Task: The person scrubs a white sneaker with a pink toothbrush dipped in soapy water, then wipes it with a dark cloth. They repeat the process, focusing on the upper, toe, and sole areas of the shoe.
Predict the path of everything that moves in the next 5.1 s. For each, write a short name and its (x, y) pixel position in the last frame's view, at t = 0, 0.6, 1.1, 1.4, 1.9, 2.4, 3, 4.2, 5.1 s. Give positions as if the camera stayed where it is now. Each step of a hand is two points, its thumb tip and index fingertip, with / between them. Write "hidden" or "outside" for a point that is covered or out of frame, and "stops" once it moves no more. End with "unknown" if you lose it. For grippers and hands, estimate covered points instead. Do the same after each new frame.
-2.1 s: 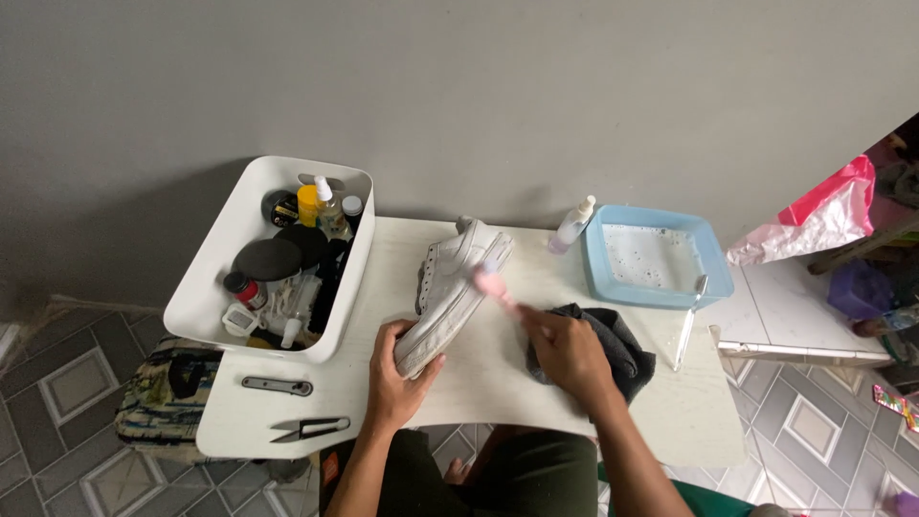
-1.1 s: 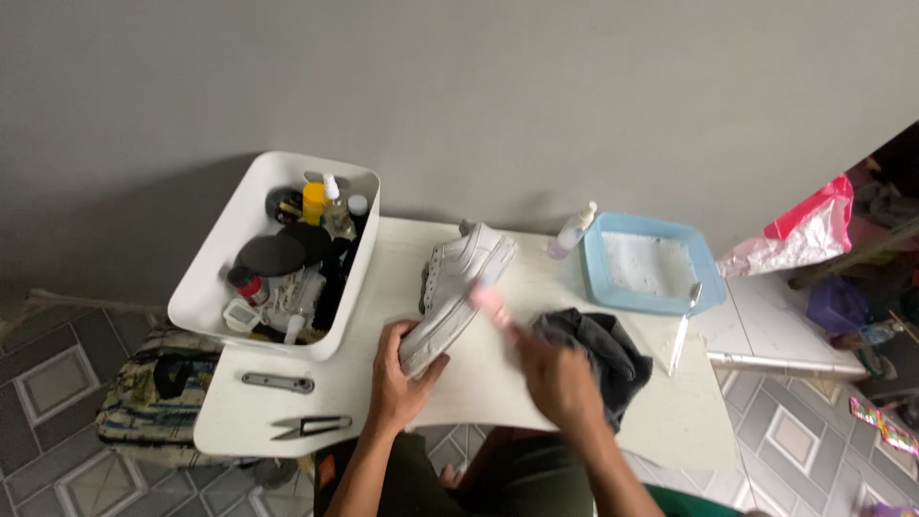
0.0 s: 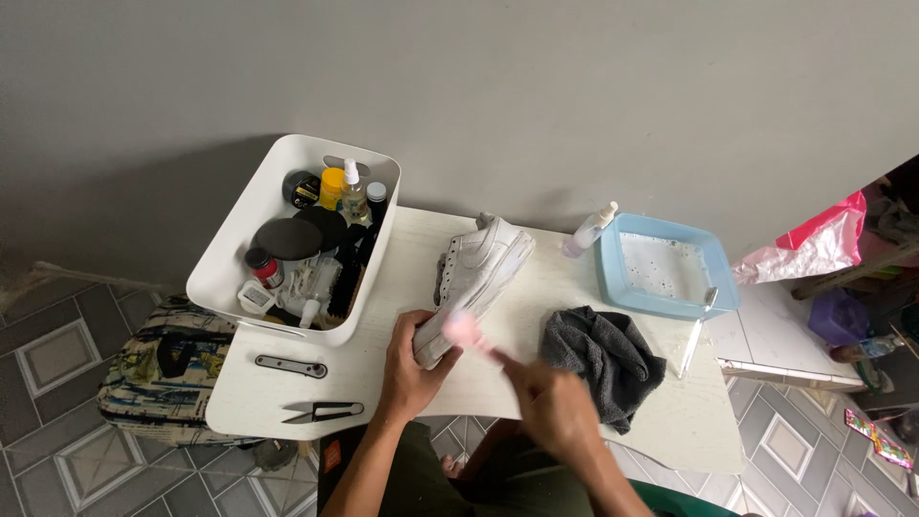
white sneaker: (475, 284) (476, 286) (478, 285) (484, 284) (481, 283) (484, 284) (477, 281) (470, 288) (497, 298)
pink brush: (494, 353) (499, 338) (528, 300) (533, 288) (550, 268) (530, 291) (538, 253) (519, 242) (520, 267)
left hand: (460, 352)/(435, 320) (461, 347)/(434, 318) (464, 348)/(439, 316) (468, 345)/(444, 316) (469, 345)/(444, 314) (468, 344)/(444, 313) (461, 342)/(440, 314) (459, 350)/(440, 317) (471, 369)/(467, 332)
right hand: (513, 368)/(500, 351) (521, 351)/(515, 358) (547, 314)/(535, 304) (551, 301)/(537, 292) (566, 282)/(554, 276) (549, 299)/(541, 300) (543, 259)/(521, 239) (529, 256)/(518, 270) (544, 288)/(516, 282)

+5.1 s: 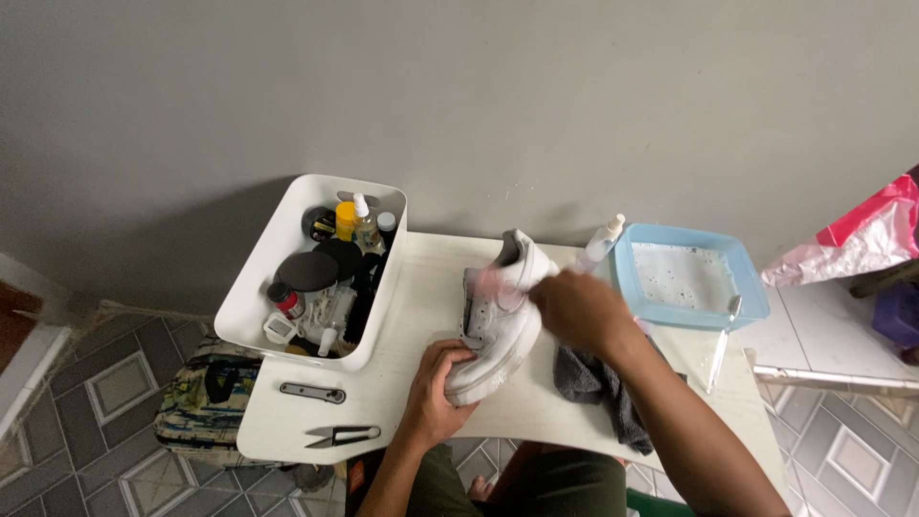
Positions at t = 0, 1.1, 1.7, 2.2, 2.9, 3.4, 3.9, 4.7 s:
white sneaker: (500, 322) (516, 324) (510, 322) (493, 314) (486, 309) (492, 309) stops
pink brush: (520, 290) (554, 296) (534, 343) (553, 298) (527, 309) (534, 270) (537, 272) (529, 339)
left hand: (478, 394)/(471, 357) (480, 401)/(483, 366) (476, 400)/(478, 367) (477, 386)/(460, 347) (470, 368)/(449, 337) (478, 367)/(455, 338) (483, 371)/(461, 341) (475, 368)/(453, 337)
right hand: (544, 310)/(517, 305) (566, 319)/(576, 335) (554, 340)/(536, 336) (571, 323)/(547, 308) (550, 300)/(536, 310) (544, 278)/(530, 282) (548, 284)/(532, 281) (555, 333)/(538, 329)

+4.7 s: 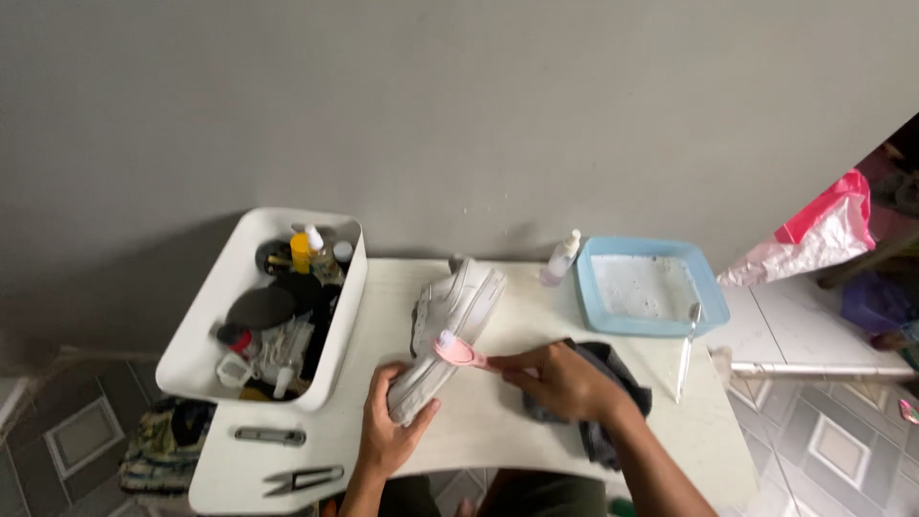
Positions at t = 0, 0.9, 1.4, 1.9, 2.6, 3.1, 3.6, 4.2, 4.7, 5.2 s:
white sneaker: (451, 330) (442, 337) (438, 336) (443, 337) (445, 333) (441, 335) (439, 341) (434, 340) (444, 337) (446, 338)
pink brush: (488, 365) (624, 302) (629, 324) (523, 298) (496, 339) (485, 351) (485, 307) (471, 304) (486, 300) (489, 351)
right hand: (513, 357)/(497, 353) (639, 303)/(634, 308) (645, 342)/(636, 324) (527, 318)/(521, 323) (509, 359)/(500, 347) (512, 354)/(511, 367) (498, 318)/(483, 316) (483, 308)/(475, 315) (500, 310)/(491, 305) (511, 356)/(503, 356)

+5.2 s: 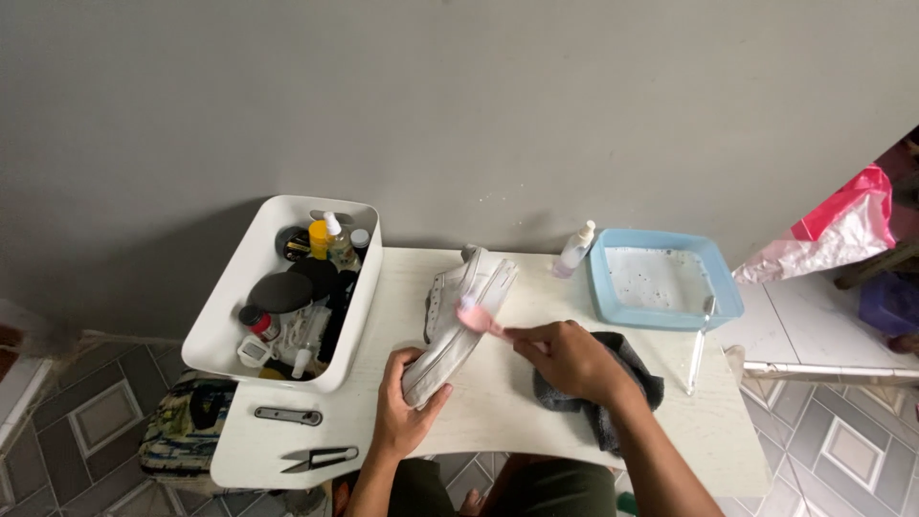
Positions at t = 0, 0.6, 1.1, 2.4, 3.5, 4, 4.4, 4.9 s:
white sneaker: (461, 319) (464, 316) (461, 315) (452, 319) (461, 317) (461, 317) (466, 311) (494, 316)
pink brush: (503, 333) (510, 328) (481, 369) (513, 320) (523, 290) (539, 307) (561, 367) (598, 337)
left hand: (449, 384)/(427, 357) (450, 383)/(427, 352) (448, 386)/(425, 355) (442, 384)/(420, 355) (448, 381)/(426, 351) (453, 377)/(416, 345) (481, 338)/(457, 301) (486, 379)/(454, 350)
right hand: (525, 338)/(516, 339) (523, 343)/(515, 330) (497, 381)/(485, 364) (529, 332)/(528, 333) (532, 308)/(527, 311) (554, 328)/(546, 313) (562, 396)/(562, 367) (604, 358)/(595, 326)

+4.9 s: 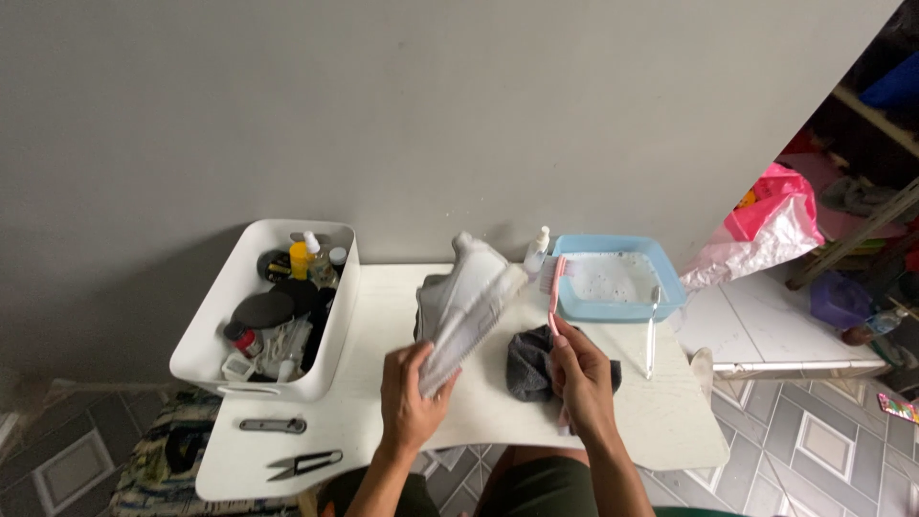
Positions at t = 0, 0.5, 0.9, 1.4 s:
white sneaker: (462, 313) (463, 346) (472, 332) (476, 316)
pink brush: (554, 323) (533, 319) (543, 331) (553, 351)
left hand: (460, 373)/(428, 345) (497, 389)/(431, 323) (514, 368)/(457, 306) (503, 349)/(457, 289)
right hand: (559, 340)/(552, 316) (531, 341)/(511, 320) (565, 359)/(547, 341) (563, 395)/(553, 367)

